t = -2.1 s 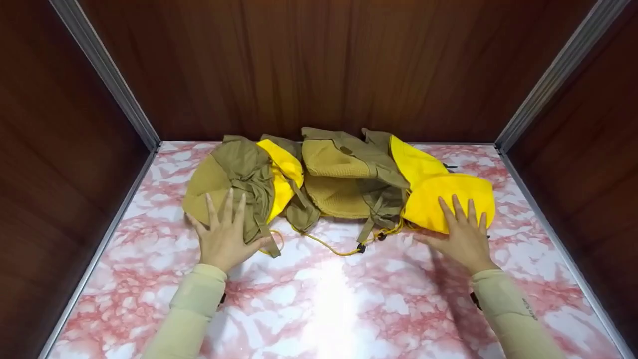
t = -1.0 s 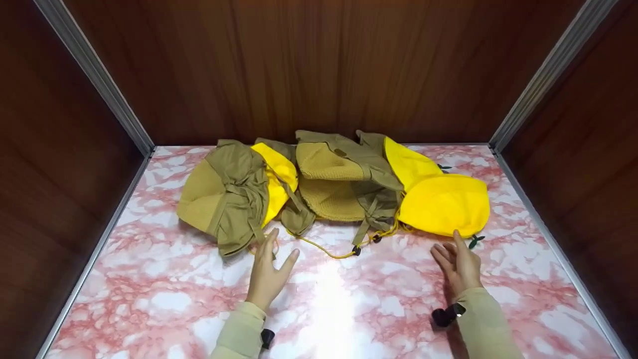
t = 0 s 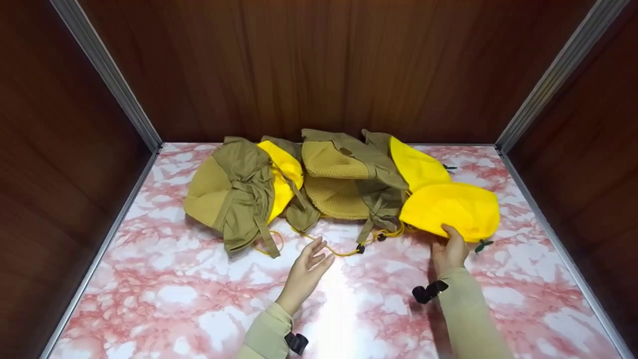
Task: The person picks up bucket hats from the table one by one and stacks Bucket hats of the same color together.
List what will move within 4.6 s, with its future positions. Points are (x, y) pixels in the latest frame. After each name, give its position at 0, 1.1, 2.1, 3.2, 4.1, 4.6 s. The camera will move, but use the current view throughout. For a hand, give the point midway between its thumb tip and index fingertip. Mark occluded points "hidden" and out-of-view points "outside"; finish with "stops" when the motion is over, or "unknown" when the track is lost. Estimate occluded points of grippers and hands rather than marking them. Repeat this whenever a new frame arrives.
yellow bucket hat: (452, 211) (404, 243) (358, 273) (340, 252) (336, 248) (341, 253)
left hand: (332, 242) (357, 251) (340, 247) (328, 252) (329, 250) (313, 241)
right hand: (452, 218) (407, 262) (382, 285) (391, 265) (387, 263) (396, 264)

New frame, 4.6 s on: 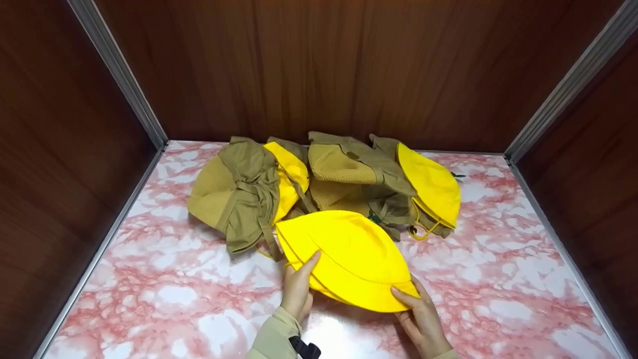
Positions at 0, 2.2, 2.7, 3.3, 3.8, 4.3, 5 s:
yellow bucket hat: (346, 259) (432, 286) (430, 291) (428, 294) (426, 290) (417, 293) (417, 293)
left hand: (318, 245) (367, 276) stops

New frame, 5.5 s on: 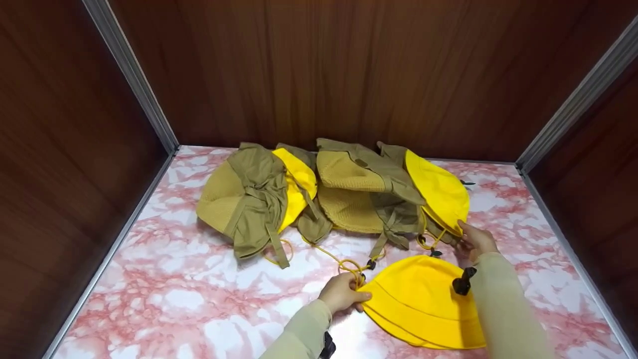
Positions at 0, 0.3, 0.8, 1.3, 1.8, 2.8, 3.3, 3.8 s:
yellow bucket hat: (440, 191) (440, 192) (440, 191) (449, 194) (457, 200) (460, 224) (433, 233) (423, 232)
left hand: (374, 288) (374, 289) (374, 289) (373, 288) (363, 284) (423, 244) (410, 227) (408, 235)
right hand: (461, 222) (454, 222) (451, 223) (468, 212) (480, 216) (472, 245) (456, 261) (465, 266)

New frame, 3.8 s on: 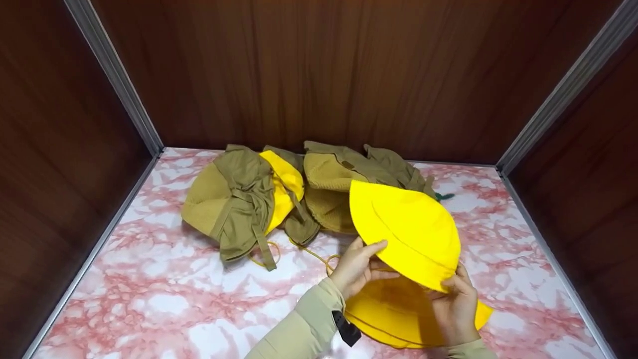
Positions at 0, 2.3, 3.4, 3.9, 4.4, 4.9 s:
yellow bucket hat: (407, 231) (446, 216) (444, 220) (445, 246) (441, 286) (408, 309)
left hand: (393, 235) (397, 211) (395, 217) (389, 232) (383, 276) (355, 304)
right hand: (447, 264) (501, 228) (497, 224) unknown

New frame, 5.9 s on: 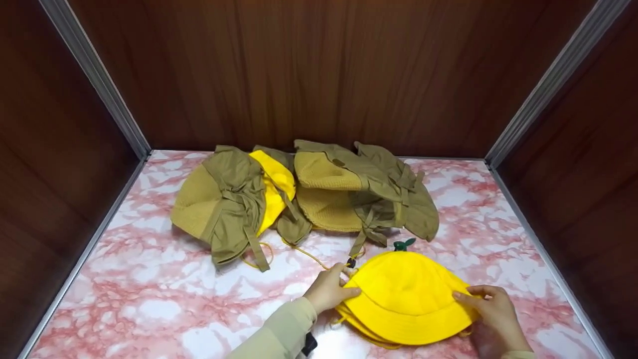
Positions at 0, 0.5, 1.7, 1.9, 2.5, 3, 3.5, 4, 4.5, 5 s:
yellow bucket hat: (410, 296) (422, 284) (414, 284) (410, 294) stops
khaki bucket hat with mesh crown: (343, 169) (343, 169) (343, 169) (343, 169) (343, 169) (339, 173) (336, 195) (339, 208) (347, 220) (361, 226)
left hand: (362, 281) (371, 262) (364, 262) (364, 254) (358, 232) (352, 223) (341, 203) (331, 212) (336, 221) (343, 231)
right hand: (464, 289) (475, 282) (461, 259) (440, 232) (403, 193) (388, 199) (359, 230) (346, 247) (384, 225) (405, 216)

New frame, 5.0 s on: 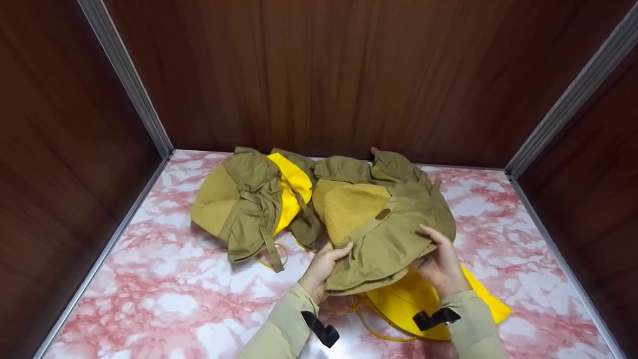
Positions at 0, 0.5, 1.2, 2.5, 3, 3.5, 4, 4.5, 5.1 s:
khaki bucket hat with mesh crown: (377, 231) (383, 232) (384, 225) (377, 226) (368, 225) (353, 234) (340, 261) (309, 298) (276, 303)
left hand: (359, 236) (358, 238) (344, 221) (348, 230) (338, 231) (321, 240) (264, 246) (237, 280) (206, 287)
right hand: (422, 223) (424, 230) (429, 231) (394, 251) (419, 234) (416, 238) (408, 255) (380, 276) (352, 293)

